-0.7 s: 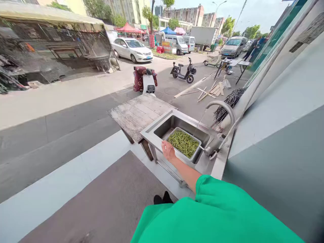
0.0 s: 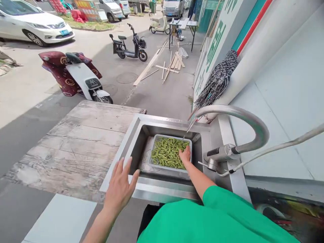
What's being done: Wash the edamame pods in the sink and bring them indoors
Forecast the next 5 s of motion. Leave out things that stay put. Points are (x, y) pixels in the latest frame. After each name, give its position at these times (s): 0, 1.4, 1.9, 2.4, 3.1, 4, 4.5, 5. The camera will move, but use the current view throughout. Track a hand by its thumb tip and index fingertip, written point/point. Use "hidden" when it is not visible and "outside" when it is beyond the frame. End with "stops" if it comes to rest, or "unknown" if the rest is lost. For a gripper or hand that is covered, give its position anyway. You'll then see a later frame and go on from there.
left hand: (145, 162)/(142, 152) (169, 148)/(170, 142) (165, 152)/(167, 143) (162, 157)/(164, 147) (167, 154)/(170, 146) (168, 155)/(170, 145) (170, 156)/(171, 145) (166, 146)/(162, 138)
right hand: (179, 150)/(185, 146) (173, 153)/(175, 145) (172, 152)/(173, 149) unknown

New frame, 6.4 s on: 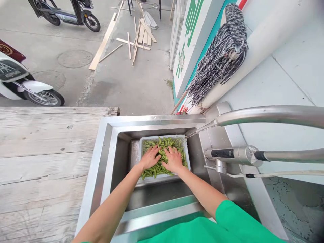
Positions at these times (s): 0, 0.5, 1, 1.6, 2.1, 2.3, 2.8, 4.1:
left hand: (159, 156)/(161, 148) (157, 167)/(157, 157) (138, 174)/(137, 168) (141, 177)/(140, 172) (142, 178)/(141, 174) (142, 178)/(141, 173) (143, 176)/(139, 167) (141, 157)/(140, 158)
right hand: (163, 159)/(165, 148) (163, 160)/(163, 151) (161, 161)/(161, 154) (167, 163)/(165, 157) (165, 162)/(165, 158) (156, 169)/(153, 162) (155, 169)/(153, 162) (170, 149)/(175, 141)

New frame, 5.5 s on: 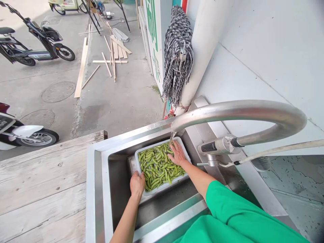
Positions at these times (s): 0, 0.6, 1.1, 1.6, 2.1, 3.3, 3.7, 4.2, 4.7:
white plastic tray: (162, 167) (163, 166) (165, 165) (166, 165) (167, 164) (170, 162) (171, 163) (171, 163) (164, 166)
green edamame pods: (161, 166) (162, 165) (163, 164) (163, 164) (164, 164) (165, 162) (166, 163) (167, 163) (163, 164)
left hand: (142, 172)/(141, 174) (143, 170)/(142, 173) (145, 169)/(144, 172) (147, 169)/(146, 172) (149, 169)/(147, 172) (154, 166)/(154, 169) (156, 165)/(156, 168) (158, 166)/(157, 167) (143, 172)/(144, 169)
right hand: (169, 155)/(170, 144) (171, 153)/(172, 142) (172, 152)/(173, 142) (173, 152)/(174, 141) (173, 151)/(175, 141) (175, 151)/(176, 141) (176, 151)/(176, 141) (177, 151)/(177, 142) (173, 152)/(174, 143)

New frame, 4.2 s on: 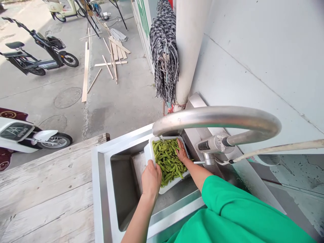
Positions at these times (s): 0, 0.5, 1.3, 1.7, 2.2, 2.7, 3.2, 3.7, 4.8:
green edamame pods: (169, 161) (164, 162) (163, 163) (164, 163) (164, 164) (164, 164) (163, 164) hidden (161, 164)
left hand: (156, 165)/(156, 167) (145, 171)/(145, 168) (152, 169)/(157, 166) (151, 170)/(151, 162) (149, 167)/(142, 164) (156, 168)/(147, 164) (155, 167)/(148, 162) (155, 167)/(147, 163) (157, 170)/(148, 162)
right hand: (177, 149)/(177, 140) (174, 151)/(175, 141) (171, 161)/(169, 155) (167, 154)/(170, 147) (164, 148)/(168, 147) (168, 144)/(170, 143) (164, 158)/(164, 153) unknown

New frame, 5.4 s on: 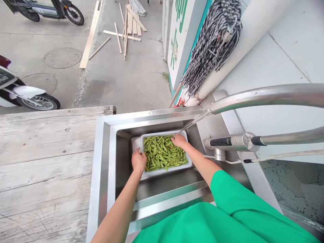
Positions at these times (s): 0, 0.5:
left hand: (144, 152)/(141, 147) (154, 147)/(145, 146)

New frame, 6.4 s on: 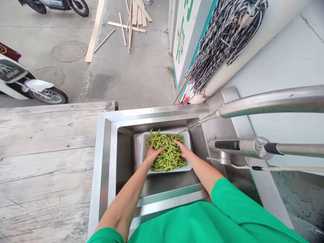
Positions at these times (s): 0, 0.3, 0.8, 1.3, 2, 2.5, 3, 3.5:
white plastic tray: (167, 152) (167, 152) (167, 152) (167, 152) (167, 152) (165, 152) (163, 150) (162, 158)
green edamame pods: (166, 151) (166, 152) (165, 151) (166, 152) (165, 153) (165, 153) (163, 150) (162, 158)
left hand: (163, 149)/(157, 145) (160, 152)/(157, 142) (159, 165)/(162, 153) (160, 160)/(161, 147) (147, 160)/(143, 156) (151, 134)/(150, 130) (138, 147)/(141, 149) (135, 153)/(138, 158)

